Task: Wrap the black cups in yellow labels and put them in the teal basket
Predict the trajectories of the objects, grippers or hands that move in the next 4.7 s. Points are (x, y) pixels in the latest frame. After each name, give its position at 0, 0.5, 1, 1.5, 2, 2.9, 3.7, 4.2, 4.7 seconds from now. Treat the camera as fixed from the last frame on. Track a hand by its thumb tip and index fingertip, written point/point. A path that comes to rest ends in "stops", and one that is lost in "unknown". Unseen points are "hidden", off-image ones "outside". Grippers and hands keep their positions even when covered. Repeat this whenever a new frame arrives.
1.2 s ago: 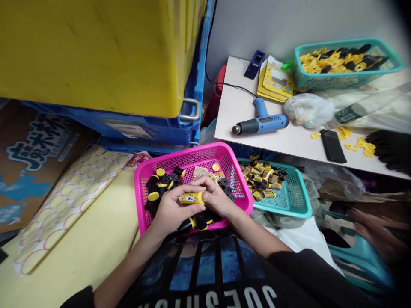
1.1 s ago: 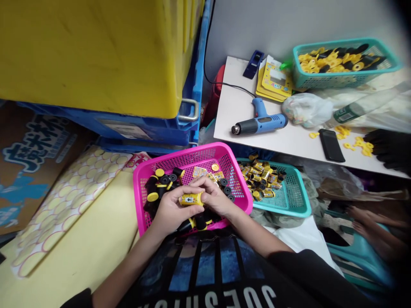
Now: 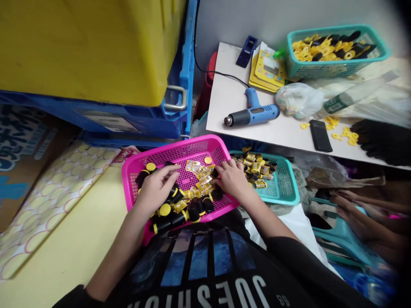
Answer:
yellow label sleeve: hidden (197, 182) (188, 175) (184, 164) (175, 159) (157, 174) (160, 172) (162, 184) (168, 187)
black cup with yellow lid: hidden hidden hidden hidden hidden (182, 160) (174, 169) (169, 183) (171, 186)
left hand: (178, 175)/(180, 169) (172, 173)/(174, 168) (184, 176)/(181, 171) (183, 174)/(177, 164) (175, 167)/(168, 157) (151, 172)/(151, 169) (162, 178)/(159, 168) (177, 189)/(172, 175) (184, 190)/(179, 176)
right hand: (213, 178)/(215, 173) (198, 175)/(202, 172) (190, 180)/(192, 175) (186, 161)/(187, 162) (176, 164)/(179, 152) (185, 164)/(182, 155) (176, 178)/(176, 163) (178, 175)/(168, 169) (181, 178)/(171, 173)

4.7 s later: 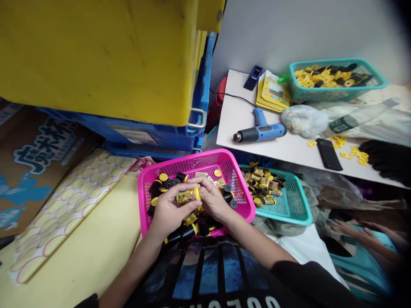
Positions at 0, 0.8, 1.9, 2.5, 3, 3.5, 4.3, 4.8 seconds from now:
yellow label sleeve: (186, 198) (190, 195) (194, 191) hidden hidden hidden hidden hidden
black cup with yellow lid: (188, 197) (192, 194) (195, 191) hidden hidden hidden hidden hidden
yellow label sleeve: hidden hidden hidden hidden hidden (205, 177) (207, 186) (202, 181)
black cup with yellow lid: hidden hidden hidden hidden hidden (236, 184) (219, 188) (217, 184)
left hand: (200, 201)/(196, 188) (187, 194)/(187, 187) (202, 194)/(201, 181) (181, 182)/(183, 174) (194, 186)/(197, 185) (202, 180)/(206, 178) (211, 184)/(199, 184) (208, 184)/(199, 182)
right hand: (198, 190)/(187, 185) (201, 198)/(195, 183) (207, 187)/(193, 175) (224, 189)/(226, 184) (217, 192)/(217, 192) (238, 176)/(237, 177) (209, 186)/(207, 188) (206, 182)/(208, 190)

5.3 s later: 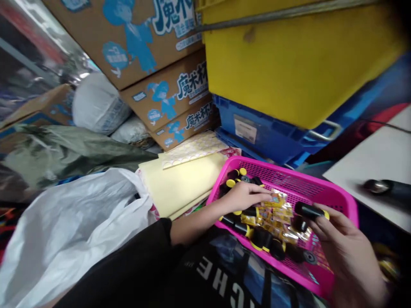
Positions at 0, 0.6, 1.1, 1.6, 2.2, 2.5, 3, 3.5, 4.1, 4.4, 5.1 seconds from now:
yellow label sleeve: (275, 199) (279, 212) (285, 202) (302, 204) hidden hidden hidden hidden hidden hidden hidden
black cup with yellow lid: (311, 211) (295, 219) (286, 207) (296, 207) outside hidden hidden hidden hidden hidden hidden
yellow label sleeve: hidden hidden hidden hidden hidden (284, 193) (280, 189) (264, 165) (255, 169) (265, 176) (275, 181)
black cup with yellow lid: hidden hidden hidden hidden hidden hidden hidden (267, 184) (281, 183) (287, 178) (281, 184)
left hand: (273, 198)/(273, 194) (284, 214)/(283, 210) (297, 213)/(294, 200) (320, 216)/(312, 204) (278, 169)/(276, 168) (271, 184)/(272, 186) (279, 190)/(278, 181) (264, 162)/(259, 161) (254, 166)/(251, 166) (265, 172)/(263, 172) (284, 190)/(282, 180)
right hand: (314, 211)/(315, 205) (312, 219)/(305, 221) (311, 209)/(296, 197) (327, 205)/(303, 202) (404, 271)/outside (275, 204)/(277, 204) (272, 191)/(272, 190) (272, 175)/(267, 184) (282, 182)/(284, 180) (296, 180)/(295, 178) (300, 182)/(281, 178)

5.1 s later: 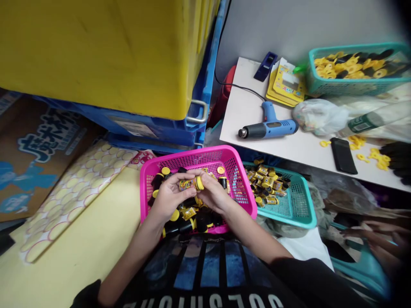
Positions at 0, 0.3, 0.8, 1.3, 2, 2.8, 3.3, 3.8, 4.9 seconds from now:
yellow label sleeve: (186, 185) (188, 186) (223, 182) hidden hidden hidden hidden hidden hidden
black cup with yellow lid: (192, 184) (192, 185) (226, 182) hidden hidden hidden hidden hidden hidden
yellow label sleeve: hidden hidden hidden (202, 177) (203, 175) (197, 176) (186, 170) (176, 175) (186, 181)
black cup with yellow lid: hidden hidden hidden hidden hidden hidden hidden (192, 188) (193, 179)
left hand: (196, 190)/(192, 178) (199, 190)/(193, 179) (215, 193)/(215, 173) (188, 183)/(191, 181) (188, 181)/(191, 179) (195, 176)/(190, 174) (188, 172)/(181, 163) (176, 176)/(173, 170) (185, 182)/(184, 174)
right hand: (203, 175)/(190, 176) (203, 179)/(194, 181) (227, 180)/(222, 174) (203, 182)/(206, 181) (203, 177)/(206, 171) (199, 179)/(202, 171) (191, 165)/(193, 161) (194, 195)/(189, 185) (195, 189)/(194, 172)

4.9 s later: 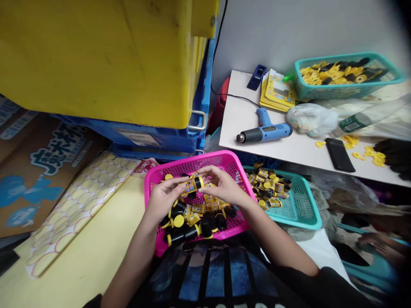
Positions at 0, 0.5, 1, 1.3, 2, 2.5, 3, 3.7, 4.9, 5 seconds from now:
yellow label sleeve: (189, 185) (189, 191) (238, 176) hidden hidden hidden hidden hidden hidden hidden
black cup with yellow lid: (196, 183) (193, 191) (241, 176) hidden hidden hidden hidden hidden hidden hidden
yellow label sleeve: hidden hidden (196, 180) (196, 180) (199, 180) (205, 182) (205, 181) (201, 182) (208, 188) (207, 186)
black cup with yellow lid: hidden hidden (225, 190) (225, 190) (220, 183) (222, 181) (223, 183) (223, 178) (217, 186) (216, 185)
left hand: (189, 186)/(187, 179) (200, 196)/(195, 185) (197, 190)/(191, 168) (182, 178)/(182, 173) (198, 182)/(200, 182) (208, 185)/(208, 182) (208, 189)/(204, 169) (200, 184)/(198, 180) (216, 193)/(210, 183) (215, 193)/(208, 182)
right hand: (198, 192)/(197, 176) (203, 187)/(192, 184) (242, 180)/(243, 171) (234, 183)/(235, 175) (217, 184)/(219, 179) (208, 182)/(207, 180) (203, 186)/(206, 191) (224, 179)/(221, 172) (224, 178)/(204, 178) (225, 178)/(203, 182)

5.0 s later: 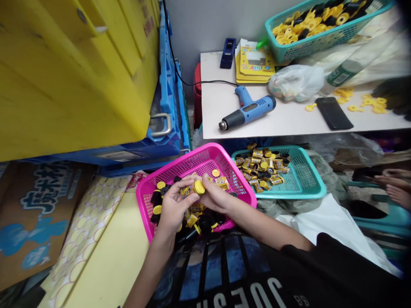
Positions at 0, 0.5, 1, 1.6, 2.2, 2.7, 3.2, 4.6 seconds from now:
yellow label sleeve: (187, 191) (200, 189) hidden hidden hidden hidden hidden hidden
black cup with yellow lid: (193, 189) (202, 189) hidden hidden hidden hidden hidden hidden
yellow label sleeve: hidden hidden (207, 182) (189, 182) (179, 183) (172, 186) (166, 182) (160, 189)
left hand: (199, 194)/(192, 184) (208, 194)/(206, 179) (178, 182)/(179, 178) (177, 188)/(178, 177) (175, 187)/(168, 176) (166, 188)/(160, 177) (159, 184)/(156, 178) (154, 188)/(159, 185)
right hand: (202, 178)/(185, 186) (208, 186)/(204, 178) (205, 179)/(210, 176) (197, 184)/(198, 190) (187, 187)/(183, 177) (175, 183)/(176, 181) (170, 166)/(170, 169) (172, 185)/(172, 173)

